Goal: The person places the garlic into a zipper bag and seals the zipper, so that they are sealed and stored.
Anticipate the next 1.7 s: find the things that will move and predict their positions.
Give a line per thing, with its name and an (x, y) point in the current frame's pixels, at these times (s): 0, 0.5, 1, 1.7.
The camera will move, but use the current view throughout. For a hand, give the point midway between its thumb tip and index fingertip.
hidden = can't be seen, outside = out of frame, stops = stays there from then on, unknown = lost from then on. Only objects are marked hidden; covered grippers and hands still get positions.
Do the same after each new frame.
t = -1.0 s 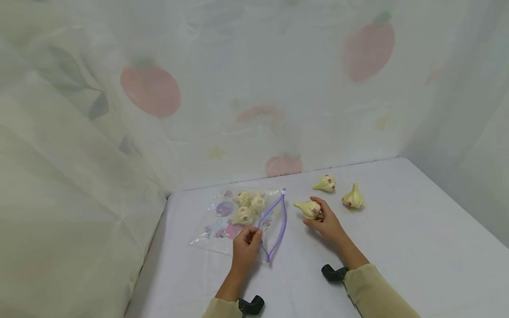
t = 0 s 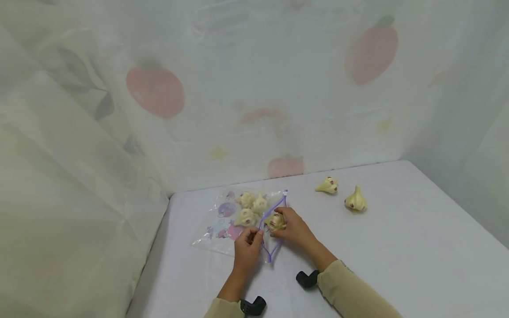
garlic bulb: (277, 222) (274, 221) (264, 219) (252, 215)
right hand: (268, 224) (268, 222) (263, 224) (256, 229)

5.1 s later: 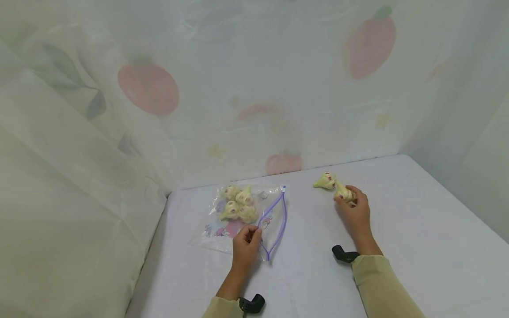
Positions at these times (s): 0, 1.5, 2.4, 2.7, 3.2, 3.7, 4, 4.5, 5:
garlic bulb: (344, 193) (338, 194) (337, 193) (335, 193) (332, 194) (316, 200) (301, 207) (279, 217) (274, 218)
right hand: (338, 192) (335, 189) (330, 194) (329, 194) (327, 194) (310, 200) (294, 208) (270, 220) (265, 223)

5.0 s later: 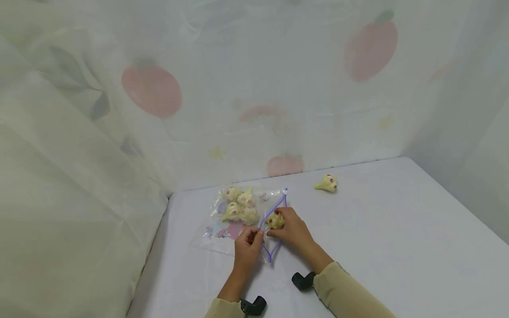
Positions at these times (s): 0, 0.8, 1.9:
garlic bulb: (276, 220) (273, 215) (258, 204)

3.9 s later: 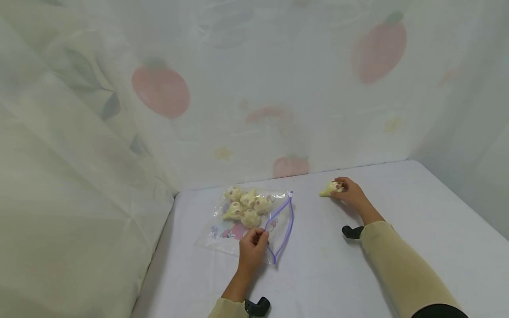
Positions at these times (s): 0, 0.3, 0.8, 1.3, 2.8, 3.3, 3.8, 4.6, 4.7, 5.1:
garlic bulb: (334, 188) (333, 191) (333, 196) (332, 199) (327, 201) (327, 203) (320, 206) (293, 217) (289, 218) (280, 223)
right hand: (329, 187) (328, 190) (327, 195) (326, 196) (320, 200) (322, 198) (314, 206) (285, 219) (281, 220) (271, 224)

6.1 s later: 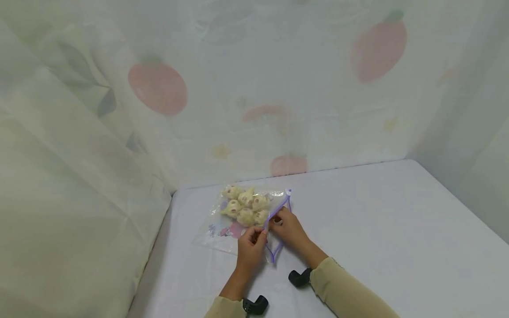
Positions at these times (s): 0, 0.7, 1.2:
right hand: (263, 222) (263, 229) (284, 207)

